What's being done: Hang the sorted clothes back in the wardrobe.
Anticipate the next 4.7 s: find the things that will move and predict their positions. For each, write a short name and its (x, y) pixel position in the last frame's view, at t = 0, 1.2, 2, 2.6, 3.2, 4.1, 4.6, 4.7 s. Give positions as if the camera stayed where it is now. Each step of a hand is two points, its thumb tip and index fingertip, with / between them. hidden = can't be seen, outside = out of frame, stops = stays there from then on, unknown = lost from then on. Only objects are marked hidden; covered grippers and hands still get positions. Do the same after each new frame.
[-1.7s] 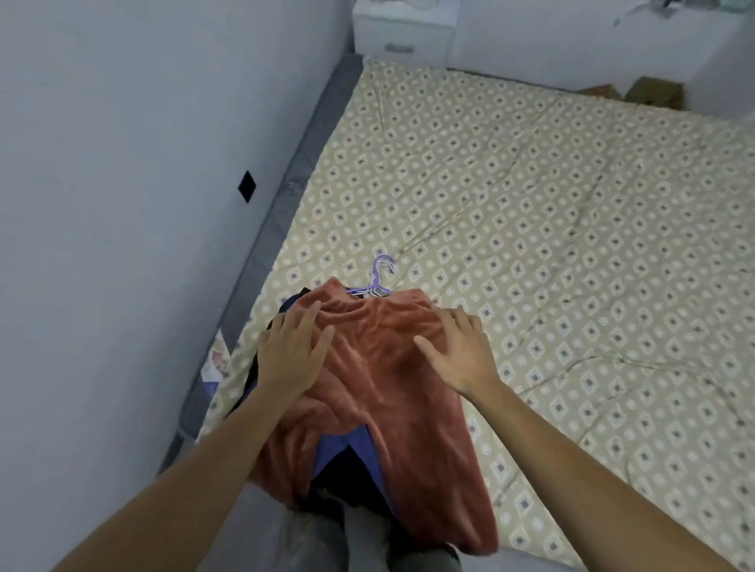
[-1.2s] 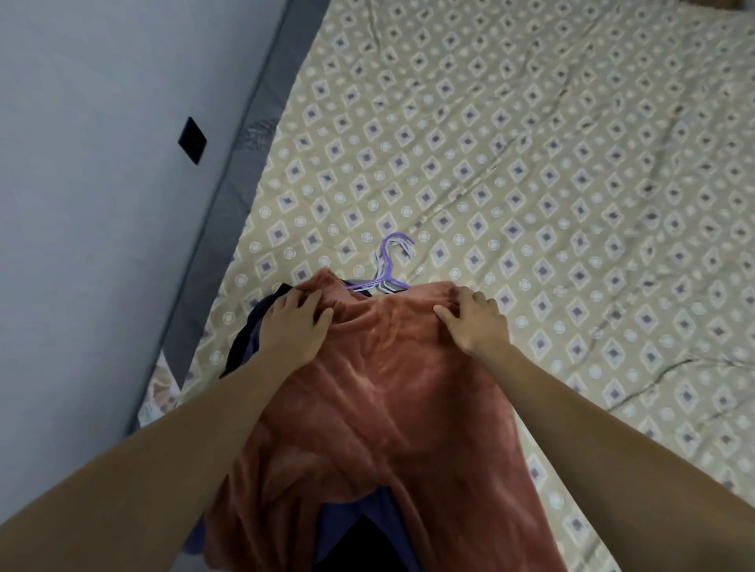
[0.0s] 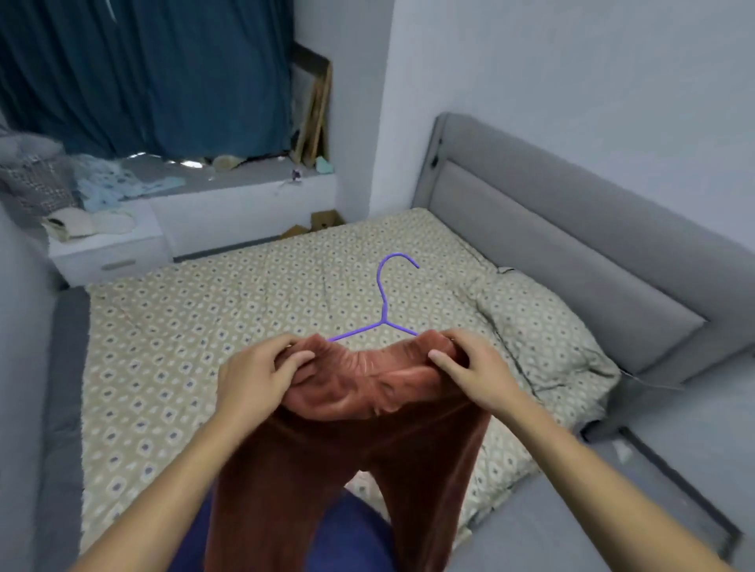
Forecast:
rust fleece pants on purple hanger: (360, 430) outside outside hidden hidden hidden hidden hidden
left hand: (311, 353)/(304, 344) outside outside unknown
right hand: (431, 351)/(432, 342) outside unknown

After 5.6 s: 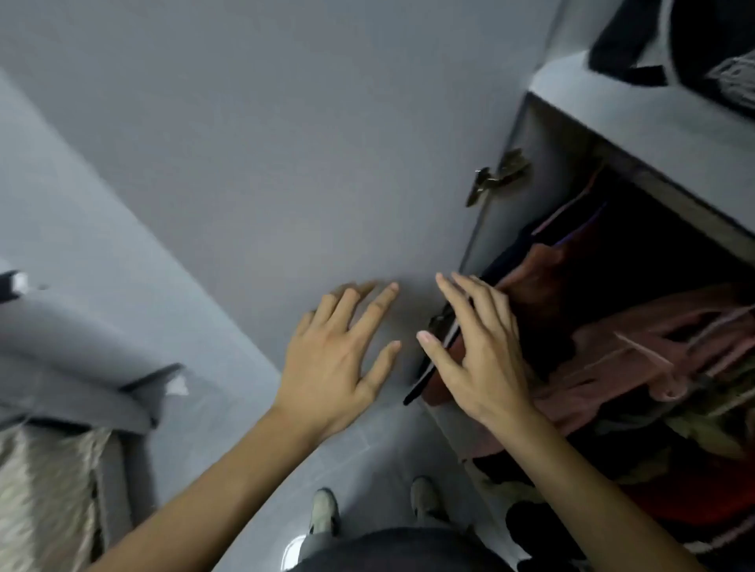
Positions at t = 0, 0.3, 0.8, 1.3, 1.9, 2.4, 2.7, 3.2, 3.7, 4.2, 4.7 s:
left hand: (394, 339)/(385, 286) (239, 458)/(201, 402) outside unknown
right hand: (424, 328)/(444, 275) (278, 425)/(270, 357) outside unknown

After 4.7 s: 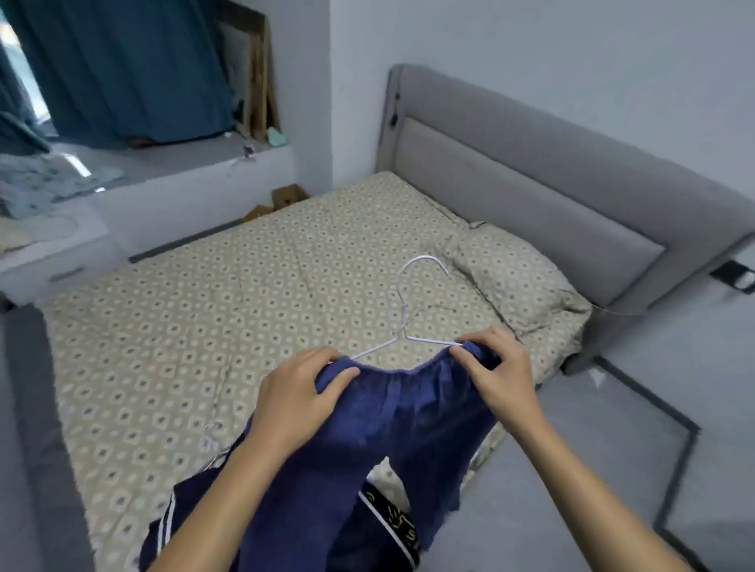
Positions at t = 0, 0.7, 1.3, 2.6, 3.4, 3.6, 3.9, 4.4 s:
blue pants on white hanger: (383, 430) outside outside outside outside outside outside outside
left hand: (350, 367)/(344, 371) outside outside outside outside outside outside outside
right hand: (452, 351)/(456, 348) outside outside outside unknown

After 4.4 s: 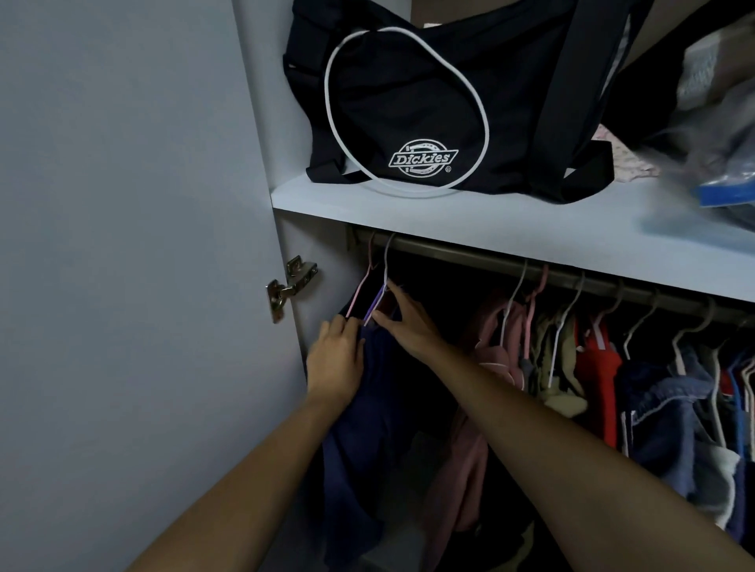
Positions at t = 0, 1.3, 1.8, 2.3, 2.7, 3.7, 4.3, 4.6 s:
blue pants on white hanger: (368, 407) (400, 332) stops

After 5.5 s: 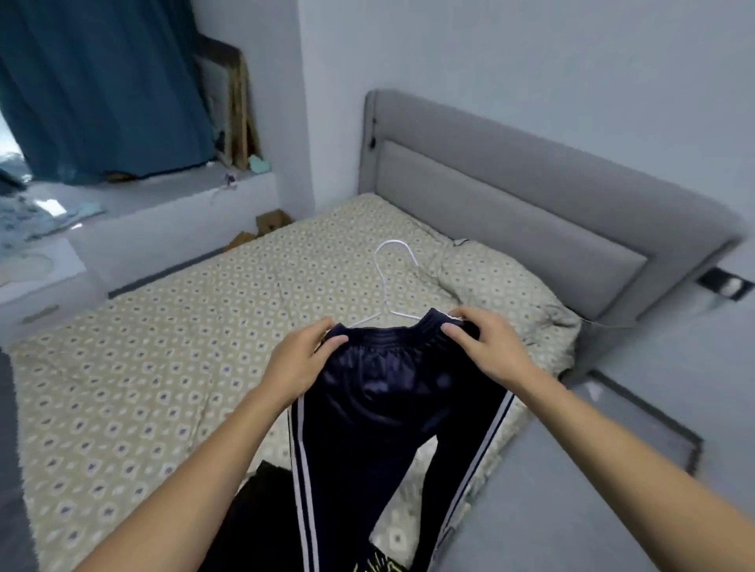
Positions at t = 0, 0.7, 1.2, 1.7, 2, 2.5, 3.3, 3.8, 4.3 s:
navy white-striped track pants on hanger: (387, 401) outside outside outside outside outside outside outside outside
left hand: (347, 334)/(332, 344) outside outside outside outside outside outside outside outside
right hand: (443, 324)/(447, 322) outside outside outside unknown

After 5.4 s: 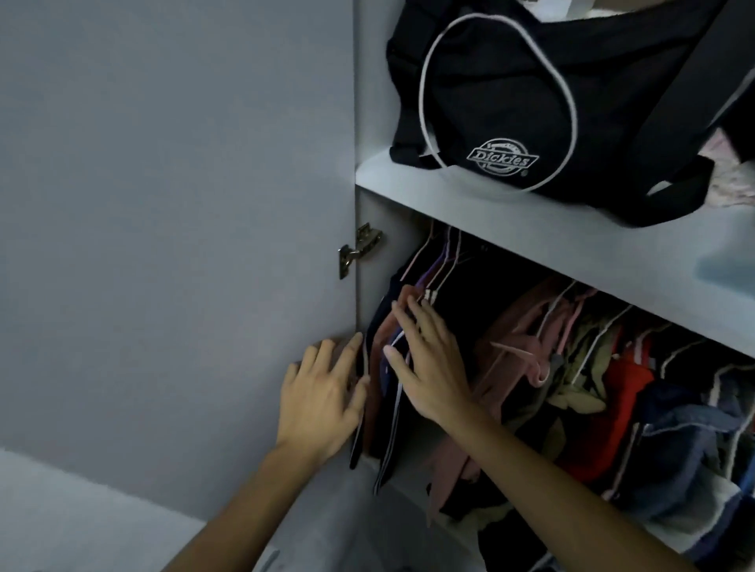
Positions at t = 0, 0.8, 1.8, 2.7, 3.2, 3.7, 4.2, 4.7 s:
left hand: (363, 376)/(353, 335) outside unknown
right hand: (390, 343)/(399, 302) outside unknown

